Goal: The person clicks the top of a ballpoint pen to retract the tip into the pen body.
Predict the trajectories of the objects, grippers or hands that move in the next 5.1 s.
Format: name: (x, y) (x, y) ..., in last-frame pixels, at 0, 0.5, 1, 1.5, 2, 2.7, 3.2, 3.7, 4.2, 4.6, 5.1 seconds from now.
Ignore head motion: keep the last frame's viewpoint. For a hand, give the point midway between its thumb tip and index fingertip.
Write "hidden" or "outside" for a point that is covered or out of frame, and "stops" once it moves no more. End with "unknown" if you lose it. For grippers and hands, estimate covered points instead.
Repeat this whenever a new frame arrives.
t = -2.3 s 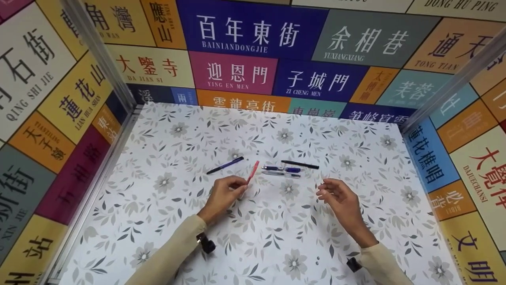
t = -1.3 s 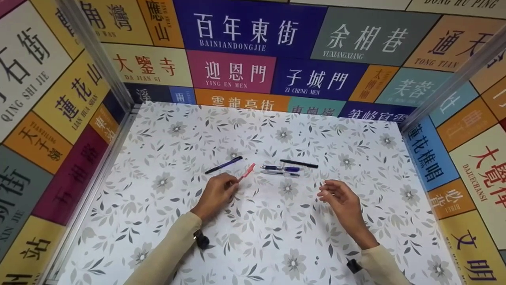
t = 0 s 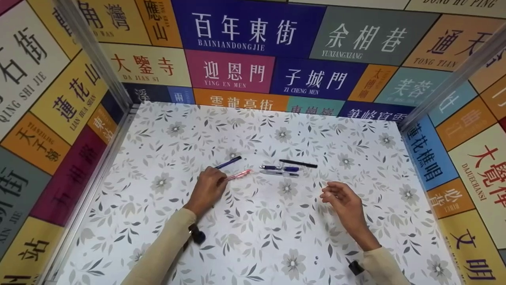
left hand: (233, 176) (230, 175) (235, 175) (246, 176) (254, 176) (269, 174) (273, 174) (276, 174) (278, 172) stops
right hand: (331, 186) (335, 186) (339, 186) (341, 187) (340, 188) (339, 189) (337, 188) (337, 189) stops

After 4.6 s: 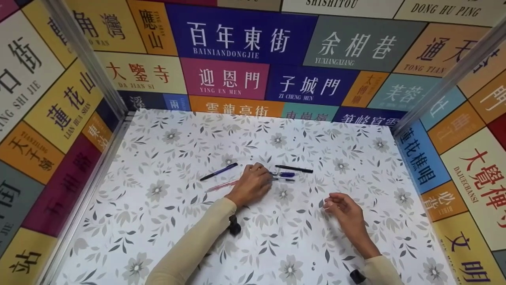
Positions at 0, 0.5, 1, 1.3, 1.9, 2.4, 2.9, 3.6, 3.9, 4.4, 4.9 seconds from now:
left hand: (277, 177) (278, 176) (277, 177) (278, 177) (275, 177) (279, 176) (278, 175) (278, 180) (279, 183) (283, 187) (284, 190)
right hand: (334, 195) (335, 197) (335, 197) (336, 197) (333, 197) (332, 198) (330, 196) (324, 193) (321, 191) (316, 188) (309, 186)

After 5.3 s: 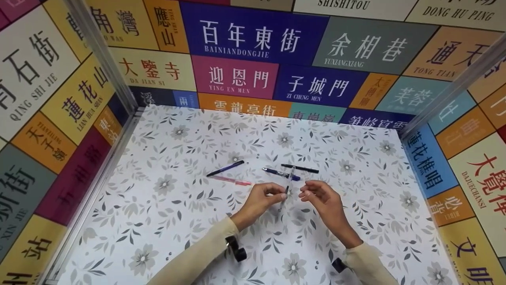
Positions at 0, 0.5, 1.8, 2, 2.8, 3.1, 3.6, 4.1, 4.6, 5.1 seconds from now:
clear pen with gray grip: (288, 187) (289, 190) (294, 189) (293, 189) (292, 189) (292, 187) (284, 188) (275, 191) (265, 192) (258, 194)
left hand: (291, 191) (293, 192) (297, 195) (297, 195) (296, 194) (295, 193) (285, 193) (274, 194) (265, 194) (258, 194)
right hand: (310, 184) (304, 182) (299, 176) (298, 177) (298, 177) (298, 175) (305, 176) (314, 180) (321, 184) (327, 187)

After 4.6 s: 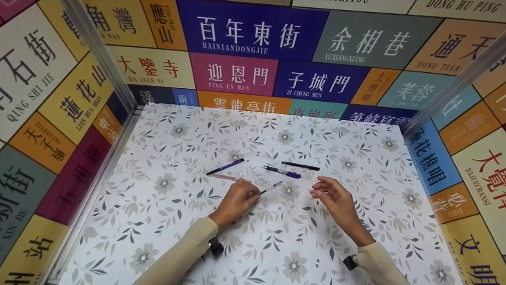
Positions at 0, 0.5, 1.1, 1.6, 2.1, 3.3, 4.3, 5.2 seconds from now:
clear pen with gray grip: (264, 192) (256, 193) (251, 194) stops
left hand: (265, 192) (259, 193) (250, 193) (248, 193) (248, 191) (268, 183) (283, 172) (285, 169)
right hand: (322, 182) (328, 185) (331, 187) (332, 188) (333, 188) (330, 189) stops

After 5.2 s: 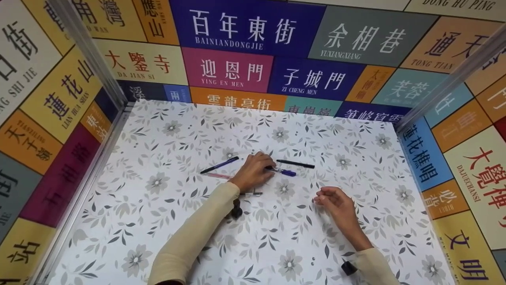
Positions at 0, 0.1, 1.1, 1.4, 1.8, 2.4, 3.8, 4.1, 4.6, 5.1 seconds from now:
blue pen with clear barrel and black grip: (278, 169) (278, 170) (278, 166) (278, 164) (275, 165) (274, 169) (287, 177) (289, 178) (293, 180) (295, 181)
left hand: (280, 167) (280, 166) (280, 164) (280, 163) (276, 164) (276, 167) (290, 175) (292, 176) (296, 178) (297, 179)
right hand: (325, 190) (325, 190) (328, 189) (329, 185) (329, 183) (326, 179) (315, 170) (312, 168) (311, 166) (310, 165)

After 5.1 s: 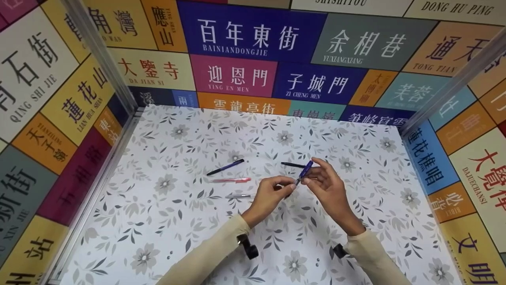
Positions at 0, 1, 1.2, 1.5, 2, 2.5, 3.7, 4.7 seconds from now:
blue pen with clear barrel and black grip: (299, 181) (299, 184) (299, 184) (299, 184) (300, 184) (301, 185) (286, 176) (268, 172)
left hand: (301, 180) (303, 184) (303, 185) (303, 185) (305, 186) (306, 186) (289, 176) (273, 170)
right hand: (313, 166) (307, 168) (307, 168) (306, 168) (307, 168) (309, 169) (323, 169) (329, 176)

